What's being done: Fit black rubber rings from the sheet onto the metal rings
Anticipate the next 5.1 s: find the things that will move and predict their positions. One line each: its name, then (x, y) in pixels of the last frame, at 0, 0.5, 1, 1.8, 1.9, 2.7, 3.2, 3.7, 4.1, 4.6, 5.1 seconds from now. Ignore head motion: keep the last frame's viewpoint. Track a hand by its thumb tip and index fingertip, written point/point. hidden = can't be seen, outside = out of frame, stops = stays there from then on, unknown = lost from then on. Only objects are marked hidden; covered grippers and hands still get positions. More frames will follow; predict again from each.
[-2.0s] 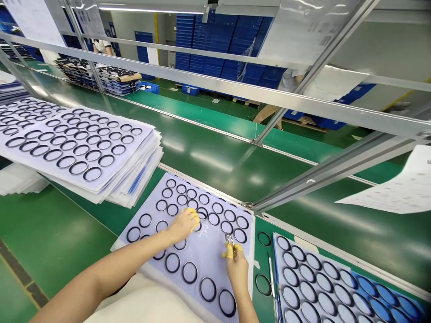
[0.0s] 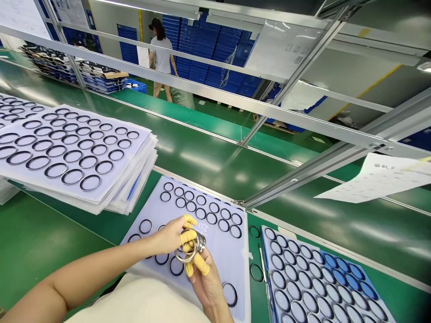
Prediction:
stack of shiny metal rings: (191, 246) (201, 252) (203, 284) (206, 296) (206, 298) (201, 302) (203, 299) (206, 302) (203, 293) (208, 292) (211, 294)
left hand: (195, 233)/(196, 227) (198, 273)/(203, 246) (185, 308)/(207, 253) (182, 297)/(194, 252) (179, 283)/(187, 262) (176, 321)/outside outside (191, 277)/outside (187, 271)/(199, 318) outside/(213, 310) outside/(215, 300)
right hand: (196, 252)/(188, 249) (189, 268)/(183, 256) (181, 302)/(169, 283) (184, 308)/(174, 286) (188, 308)/(176, 287) (199, 297)/outside outside/(183, 276) outside/(190, 273) outside/(205, 302) outside/(180, 304) outside/(175, 319)

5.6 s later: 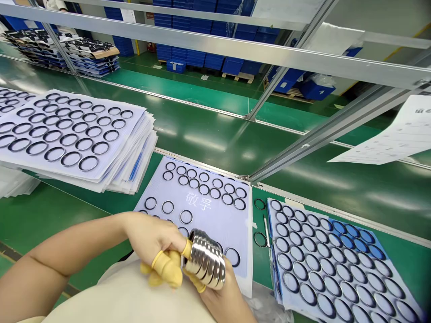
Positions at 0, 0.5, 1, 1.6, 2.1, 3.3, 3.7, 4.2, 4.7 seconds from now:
stack of shiny metal rings: (205, 260) (214, 271) (205, 272) (205, 265) (201, 278) (224, 275) (219, 285) (212, 267) (213, 232)
left hand: (179, 299)/(185, 294) (189, 280)/(207, 307) (205, 274)/(194, 279) (196, 246)/(203, 267) (176, 273)/(170, 280) (208, 290)/(206, 315) (212, 268)/(205, 284) (206, 260)/(201, 272) (196, 229)/(200, 238)
right hand: (182, 269)/(176, 256) outside/(198, 233) outside/(199, 234) (196, 320)/(180, 287) outside/(183, 268) outside/(187, 261) outside/(206, 232) (205, 311)/(191, 258) (208, 241)/(205, 239)

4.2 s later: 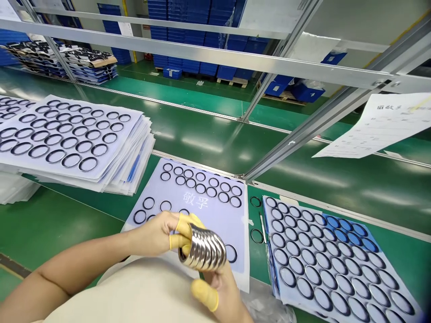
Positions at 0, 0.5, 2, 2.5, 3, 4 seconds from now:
stack of shiny metal rings: (203, 249) (207, 224) (232, 234) (243, 238) (249, 243) (168, 196)
left hand: (198, 242)/(193, 254) (191, 222)/(196, 230) (203, 229)/(201, 226) (220, 240)/(222, 241) (229, 243)/(228, 242) (150, 199)/(154, 196)
right hand: (196, 284)/(184, 243) (202, 231)/(200, 231) (229, 239)/(228, 237) (240, 243)/(240, 240) (247, 247)/(247, 246) (167, 201)/(165, 198)

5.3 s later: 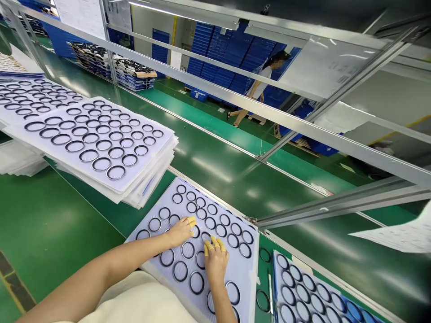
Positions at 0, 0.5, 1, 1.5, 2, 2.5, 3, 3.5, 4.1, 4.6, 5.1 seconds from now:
stack of shiny metal rings: hidden hidden (248, 248) (237, 235) (214, 224) (202, 213) (213, 217) (202, 249) (211, 251) (217, 280) (225, 315)
left hand: (192, 236)/(191, 237) (179, 215)/(180, 212) (175, 201)/(175, 195) (179, 203)/(179, 198) (190, 213)/(191, 209) (193, 209)/(192, 208) (190, 216)/(190, 215) (204, 241)/(209, 231) (204, 246)/(205, 226) (212, 311)/(222, 257) outside/(238, 274)
right hand: (207, 245)/(205, 241) (214, 245)/(214, 242) (247, 253)/(245, 250) (235, 241)/(234, 239) (214, 231)/(215, 229) (199, 219)/(201, 217) (213, 213)/(209, 216) (212, 260)/(204, 250) (210, 260)/(205, 257) (195, 292)/(185, 301) (201, 317)/(193, 297)

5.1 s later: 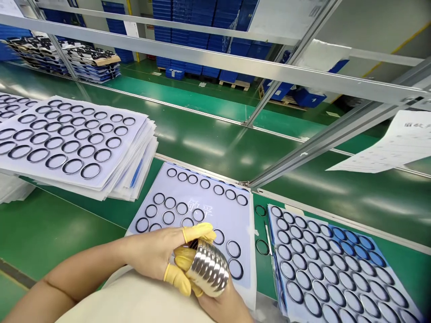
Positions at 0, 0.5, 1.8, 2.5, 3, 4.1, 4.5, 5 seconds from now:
stack of shiny metal rings: (208, 268) (214, 275) (207, 267) (204, 258) (213, 262) (218, 271) stops
left hand: (193, 302)/(217, 231) (189, 272)/(205, 221) (185, 289)/(206, 304) (194, 259)/(198, 282) (209, 305)/(214, 276) (186, 257)/(212, 280) (187, 252)/(211, 276) (192, 273)/(212, 307)
right hand: (191, 276)/(177, 262) (197, 282)/(188, 266) outside/(192, 241) (226, 305)/(216, 263) (218, 312)/(193, 276) (207, 297)/(191, 303) (209, 294)/(188, 284) (207, 274)/(191, 277)

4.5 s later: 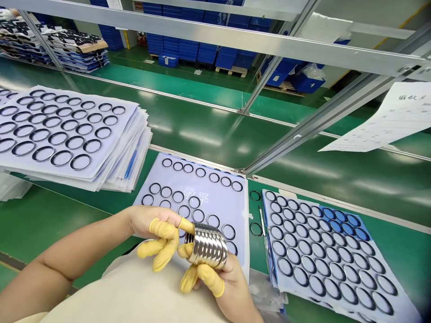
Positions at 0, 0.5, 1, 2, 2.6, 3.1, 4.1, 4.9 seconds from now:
stack of shiny metal rings: (207, 246) (205, 247) (201, 250) (211, 259) (205, 259) (207, 263) (222, 258) (212, 248)
left hand: (175, 231)/(201, 252) (179, 250)/(202, 280) (182, 281)/(198, 312) (194, 264)/(210, 286) (192, 310)/(198, 284) (191, 293)/(199, 270) (204, 291)/(198, 296) (202, 240)/(207, 255)
right hand: (197, 268)/(178, 261) (198, 252)/(182, 255) (189, 273)/(175, 249) unknown

